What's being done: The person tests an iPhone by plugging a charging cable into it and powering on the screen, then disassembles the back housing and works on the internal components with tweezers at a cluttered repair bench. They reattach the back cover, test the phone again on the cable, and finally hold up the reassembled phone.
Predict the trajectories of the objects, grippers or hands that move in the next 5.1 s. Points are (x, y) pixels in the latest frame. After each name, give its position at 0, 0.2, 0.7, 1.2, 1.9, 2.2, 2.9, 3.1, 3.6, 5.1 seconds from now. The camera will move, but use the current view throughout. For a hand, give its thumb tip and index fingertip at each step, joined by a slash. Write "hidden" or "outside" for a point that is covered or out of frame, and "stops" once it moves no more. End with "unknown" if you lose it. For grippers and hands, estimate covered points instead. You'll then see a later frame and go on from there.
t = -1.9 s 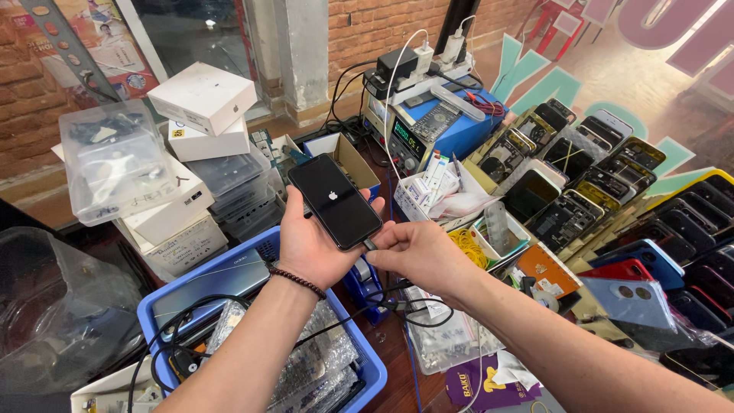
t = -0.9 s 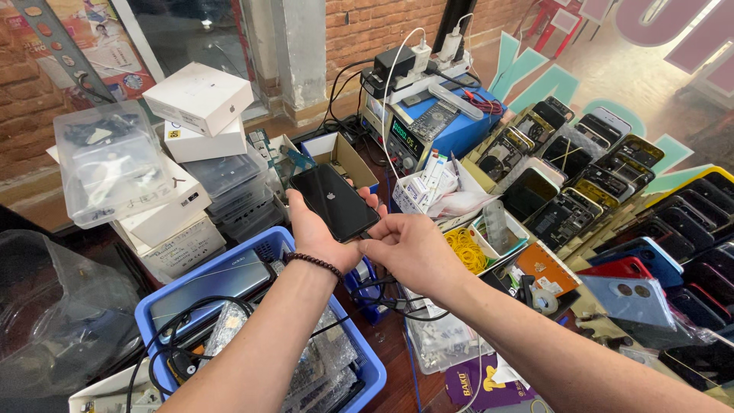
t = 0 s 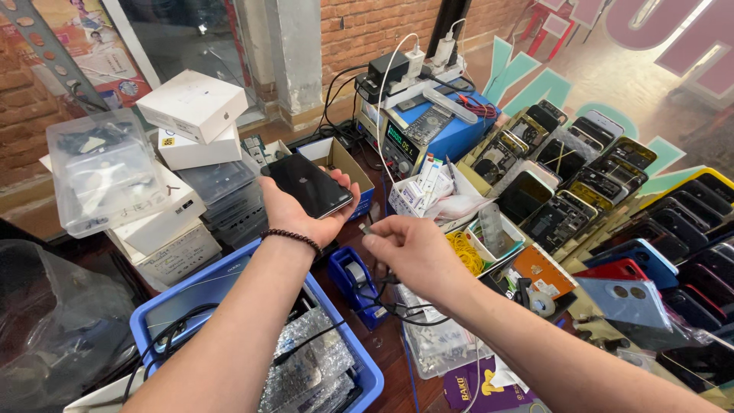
black iPhone: (306, 186) (306, 192) (311, 211) (297, 207) (284, 198) (270, 192) (293, 195) (309, 189) (319, 180) (399, 177)
black charging cable: (388, 302) (373, 301) (388, 319) (335, 314) (338, 299) (328, 295) (362, 302) (379, 300) (389, 288) (457, 260)
left hand: (264, 175)/(321, 169) (268, 183)/(318, 178) (279, 208)/(321, 205) (268, 202)/(299, 196) (240, 183)/(296, 182) (223, 177)/(286, 177) (246, 178)/(307, 177) (266, 171)/(322, 170) (276, 162)/(333, 158) (359, 158)/(409, 155)
right hand: (367, 242)/(366, 247) (362, 228)/(356, 245) (322, 231)/(335, 227) (296, 224)/(298, 207) (307, 229)/(316, 223) (296, 221)/(302, 230) (326, 231)/(327, 240) (344, 228)/(343, 236) (351, 221)/(352, 233) (428, 172)/(424, 156)

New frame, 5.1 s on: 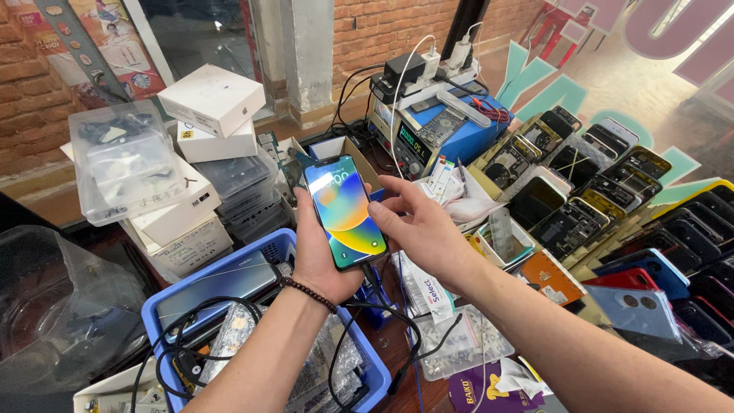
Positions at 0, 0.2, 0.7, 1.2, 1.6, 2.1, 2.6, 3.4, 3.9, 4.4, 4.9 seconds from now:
black iPhone: (345, 212) (338, 205) (363, 203) (370, 205) (366, 210) (356, 226) (317, 217) (313, 224) (311, 222) stops
black charging cable: (411, 327) (427, 319) (449, 321) (455, 319) (450, 327) (441, 359) (400, 354) (375, 354) (370, 352) (362, 346) (362, 351)
left hand: (294, 186)/(359, 185) (288, 186)/(353, 183) (313, 187)/(377, 183) (321, 190)/(383, 185) (317, 194)/(379, 189) (306, 212)/(371, 206) (273, 206)/(331, 200) (267, 218)/(327, 202) (263, 217)/(323, 201) (264, 209)/(320, 198) (256, 205)/(322, 201)
right hand: (378, 210)/(380, 186) (402, 219)/(402, 236) (405, 262)/(407, 273) (411, 262)/(413, 272) (409, 266)/(412, 275) (398, 283)/(409, 286) (383, 286)/(380, 299) (355, 279)/(352, 297) (347, 277)/(344, 294) stops

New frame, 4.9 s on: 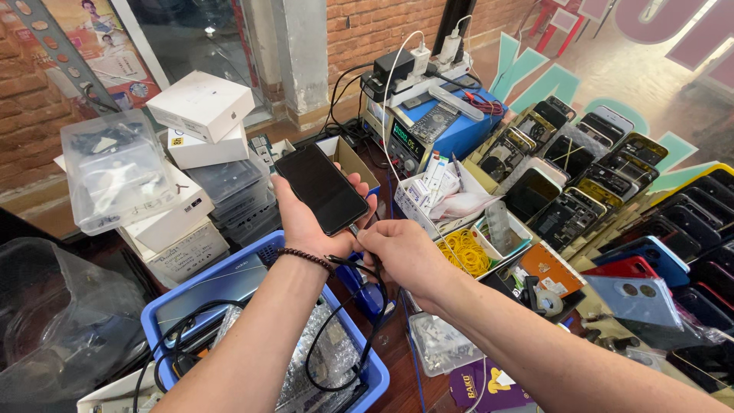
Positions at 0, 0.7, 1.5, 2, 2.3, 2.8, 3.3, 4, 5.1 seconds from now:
black iPhone: (321, 189) (323, 188) (345, 192) (347, 208) (357, 209) (366, 208) (364, 208) (387, 221) (362, 205)
black charging cable: (382, 310) (380, 299) (406, 311) (406, 340) (413, 343) (419, 335) (417, 336) (436, 331) (433, 317)
left hand: (271, 175)/(335, 169) (277, 172)/(337, 169) (309, 182)/(366, 182) (309, 196)/(375, 198) (318, 197)/(384, 200) (328, 197)/(388, 198) (327, 197)/(389, 202) (340, 197)/(412, 195) (315, 190)/(377, 187)
right hand: (360, 236)/(359, 253) (360, 236)/(357, 251) (357, 236)/(375, 179) (353, 263)/(369, 190) (362, 263)/(381, 189) (370, 259)/(385, 189) (370, 259)/(385, 189) (391, 226)/(402, 166) (416, 242)/(426, 233)

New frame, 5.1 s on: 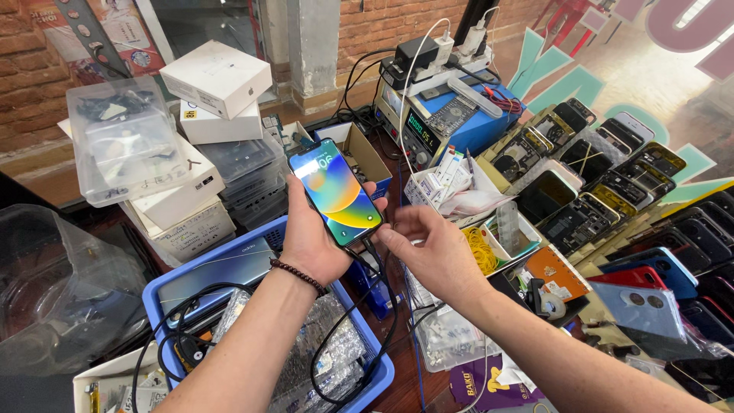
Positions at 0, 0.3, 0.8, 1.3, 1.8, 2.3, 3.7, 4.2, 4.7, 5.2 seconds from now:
black iPhone: (335, 193) (345, 188) (374, 189) (483, 364) outside outside hidden hidden hidden hidden
black charging cable: (395, 312) (398, 317) (405, 359) hidden hidden hidden hidden hidden hidden hidden
left hand: (288, 172)/(352, 175) (296, 169)/(364, 173) (330, 159)/(397, 186) (486, 320)/(511, 364) outside outside unknown
right hand: (386, 235)/(399, 228) (379, 253)/(379, 255) (434, 303)/(437, 285) outside outside outside unknown

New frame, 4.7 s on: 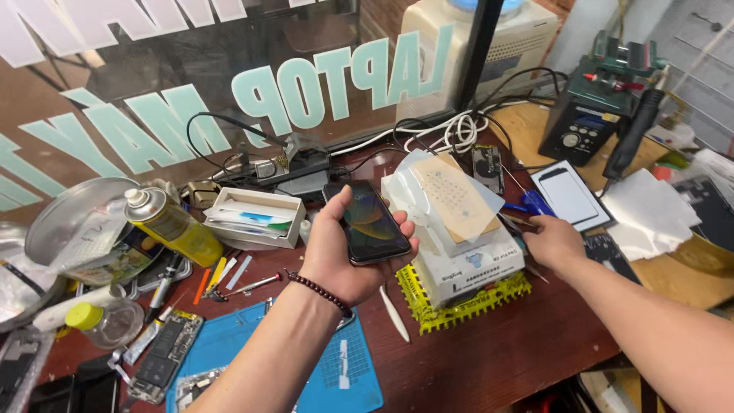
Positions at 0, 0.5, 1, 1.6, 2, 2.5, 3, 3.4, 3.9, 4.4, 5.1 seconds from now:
black iPhone: (366, 221) (369, 188) (347, 182) (337, 183) (346, 187) (344, 190) (345, 190) (342, 191) (324, 184) (325, 186) (328, 197)
thin metal tweezers: (518, 223) (528, 192) (392, 158) (377, 155) (362, 169) (362, 172) (362, 174) (358, 176) (371, 160) (345, 163) (355, 181)
left hand: (345, 189)/(388, 203) (346, 174)/(373, 165) (329, 177)/(357, 155) (319, 179)/(345, 158) (322, 166)/(345, 151) (326, 181)/(352, 164) (324, 168)/(345, 151) (320, 166)/(339, 153) (307, 186)/(329, 164) (308, 182)/(329, 161) (307, 172)/(327, 163)
right hand: (516, 229)/(525, 212) (526, 197)/(526, 190) (397, 157)/(385, 158) (373, 154)/(366, 161) (378, 161)/(387, 171) (373, 168)/(374, 175) (379, 167)/(384, 173) (373, 169)/(382, 174) (364, 170)/(356, 151) (368, 169)/(359, 162) (360, 187)/(353, 178)

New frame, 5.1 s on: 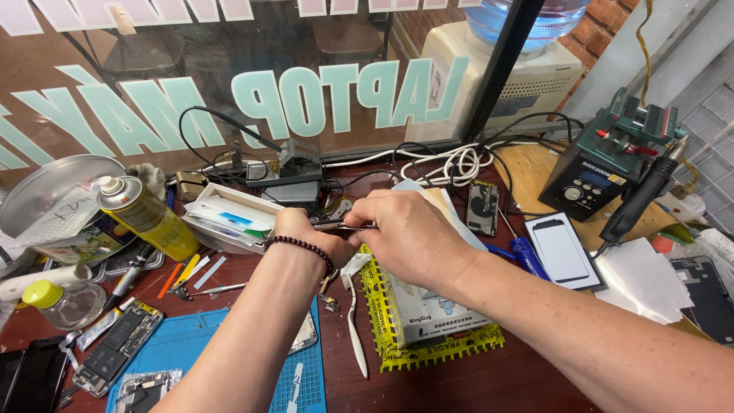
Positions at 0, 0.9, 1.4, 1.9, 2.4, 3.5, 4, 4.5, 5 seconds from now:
black iPhone: (328, 225) (328, 222) (328, 225) (289, 273) (200, 362) (232, 333) (111, 363) (30, 389) (41, 389)
thin metal tweezers: (353, 227) (353, 216) (344, 223) (362, 227) (321, 289) (284, 306) (160, 343) (99, 362) (103, 338)
left hand: (311, 198)/(332, 191) (311, 216)/(342, 202) (310, 218)/(337, 202) (294, 261)/(313, 263) (206, 348)/(215, 342) (196, 320)/(237, 313) (97, 363)/(117, 345) (33, 379)/(34, 370) (36, 385)/(16, 391)
right hand: (357, 234)/(351, 224) (359, 214)/(349, 211) (358, 221)/(353, 223) (368, 233)/(364, 245) (320, 304)/(324, 310) (266, 324)/(278, 313) (141, 368)/(149, 362) (75, 385)/(89, 377) (84, 361)/(95, 358)

